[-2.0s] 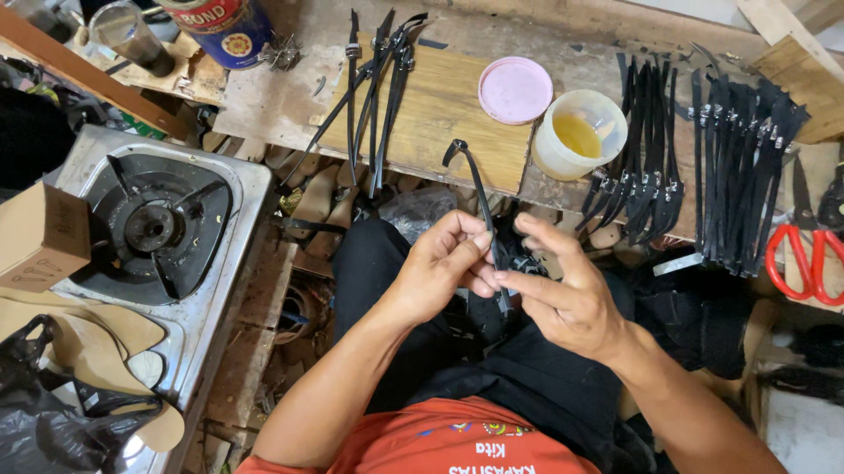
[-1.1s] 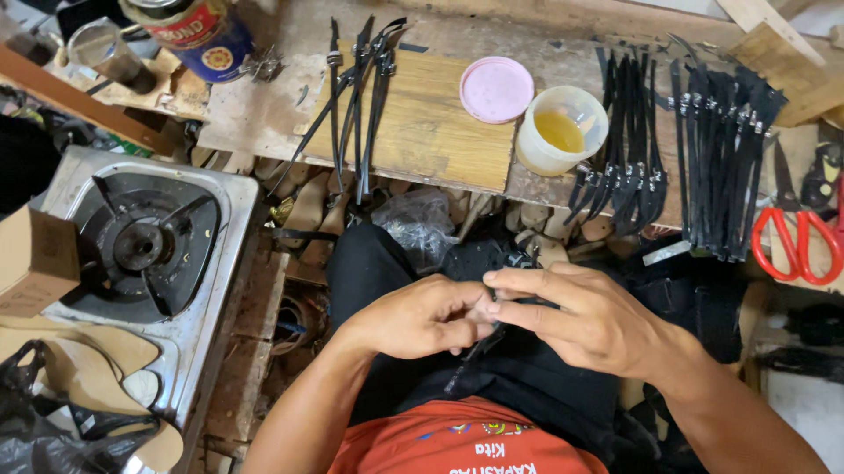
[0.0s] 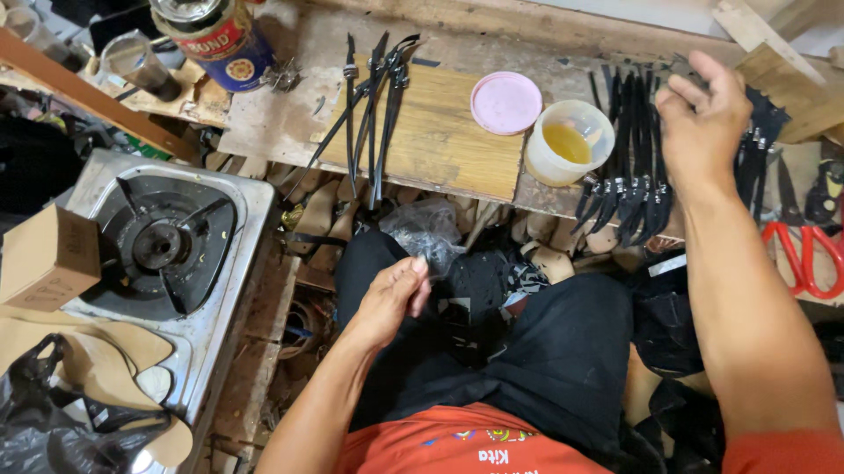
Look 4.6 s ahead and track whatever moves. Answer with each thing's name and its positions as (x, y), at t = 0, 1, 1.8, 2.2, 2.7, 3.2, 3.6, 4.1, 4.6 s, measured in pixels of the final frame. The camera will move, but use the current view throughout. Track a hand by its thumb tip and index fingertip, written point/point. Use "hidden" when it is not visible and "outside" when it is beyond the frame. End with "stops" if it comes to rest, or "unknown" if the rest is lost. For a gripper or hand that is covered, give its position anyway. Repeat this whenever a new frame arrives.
black strap with metal buckle: (350, 116) (344, 81) (498, 244) (505, 247) (484, 274) (465, 291) (465, 295) (466, 298) (471, 314)
left hand: (421, 263)/(423, 289) (334, 88)/(329, 92) (494, 277)/(493, 270) (503, 291)/(501, 278) (449, 240)/(458, 242) (457, 262)/(463, 251) (464, 269)/(467, 252) (472, 269)/(477, 251) (476, 275)/(484, 248)
right hand: (658, 87)/(691, 39) (648, 250)/(649, 227) (502, 253)/(512, 215) (510, 264)/(527, 212) (497, 293)/(498, 240) (545, 174)/(568, 135) (534, 181)/(557, 141) (562, 155)/(582, 156) (499, 269)/(493, 234)

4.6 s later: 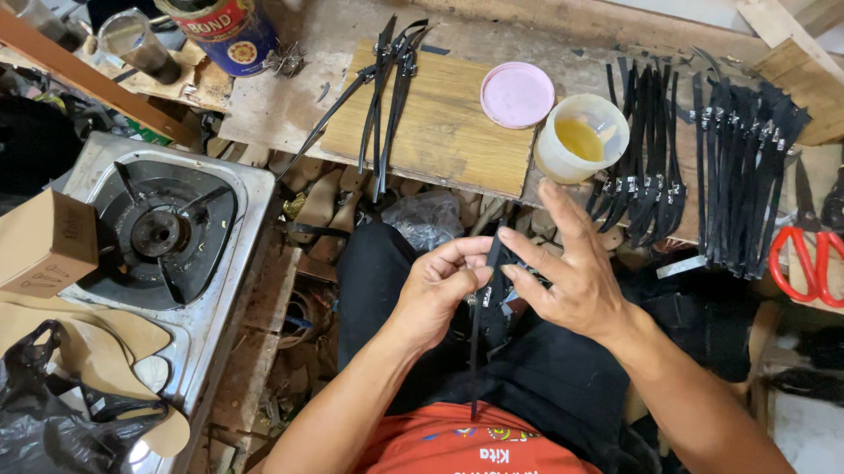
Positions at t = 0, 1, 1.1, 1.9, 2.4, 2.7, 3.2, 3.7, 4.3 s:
black strap with metal buckle: (477, 313) (474, 324) (474, 324) (475, 326) (478, 327) (478, 320) (518, 273) (488, 250) (458, 248)
left hand: (484, 273)/(492, 246) (477, 301)/(500, 252) (479, 299)/(500, 253) (480, 302)/(497, 255) (488, 301)/(501, 258) (485, 287)/(494, 247) (497, 286)/(500, 254) (490, 289)/(490, 292) (458, 263)/(461, 253)
right hand: (508, 269)/(503, 233) (529, 257)/(519, 241) (525, 258)/(516, 241) (528, 263)/(510, 248) (524, 262)/(505, 252) (522, 271)/(516, 246) (517, 279)/(556, 218) (539, 225)/(570, 164) (569, 167)/(591, 159)

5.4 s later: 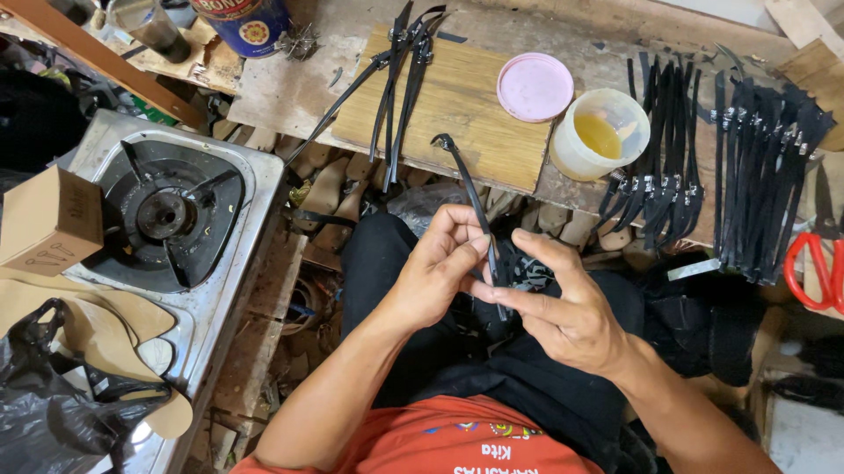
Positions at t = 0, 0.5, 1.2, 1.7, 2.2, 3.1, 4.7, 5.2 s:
black strap with metal buckle: (485, 229) (495, 233) (522, 318) (737, 137) (727, 157) hidden hidden hidden
black strap with metal buckle: (343, 99) (343, 99) (343, 99) (343, 99) (343, 99) (359, 77) (525, 256) (533, 245)
left hand: (483, 239)/(487, 225) (491, 261)/(497, 246) (470, 251)/(484, 232) (453, 253)/(468, 234) (431, 251)/(441, 240) (367, 70)/(364, 63) unknown
right hand: (521, 305)/(498, 290) (550, 301)/(540, 290) (579, 325)/(553, 302) (739, 143)/(766, 110) (738, 98)/(777, 60) (650, 287)/(652, 269) (534, 292)/(560, 227) (540, 283)/(563, 224)

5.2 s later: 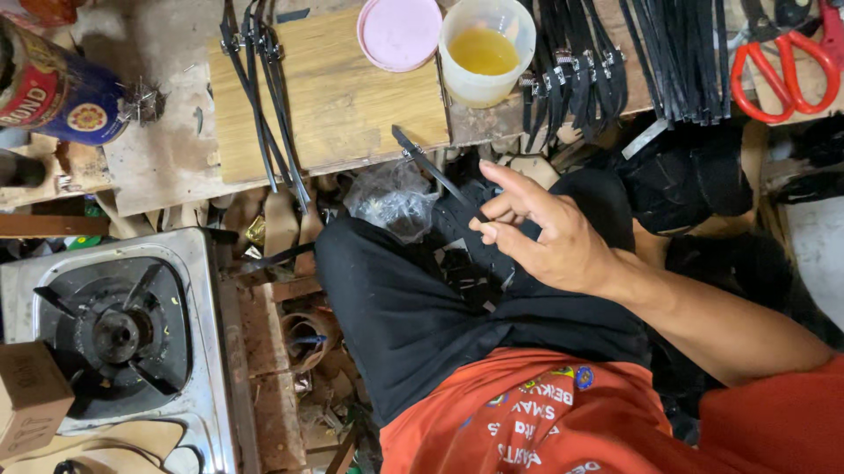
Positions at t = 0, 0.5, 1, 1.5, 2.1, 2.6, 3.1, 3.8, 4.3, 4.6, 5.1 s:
black strap with metal buckle: (464, 203) (503, 183) (472, 210) (440, 221) (458, 245) (452, 253) (474, 258) (475, 279) (475, 279) (474, 257) (504, 224)
right hand: (492, 232)/(485, 165) (518, 204)/(524, 134) (510, 244)/(516, 167) (506, 107)/(511, 65) (477, 111)/(485, 50) (511, 87)/(532, 82) (500, 216)/(480, 182) (522, 185)/(498, 177) (522, 186)/(489, 175) (487, 262)/(483, 182) (503, 217)/(516, 126)

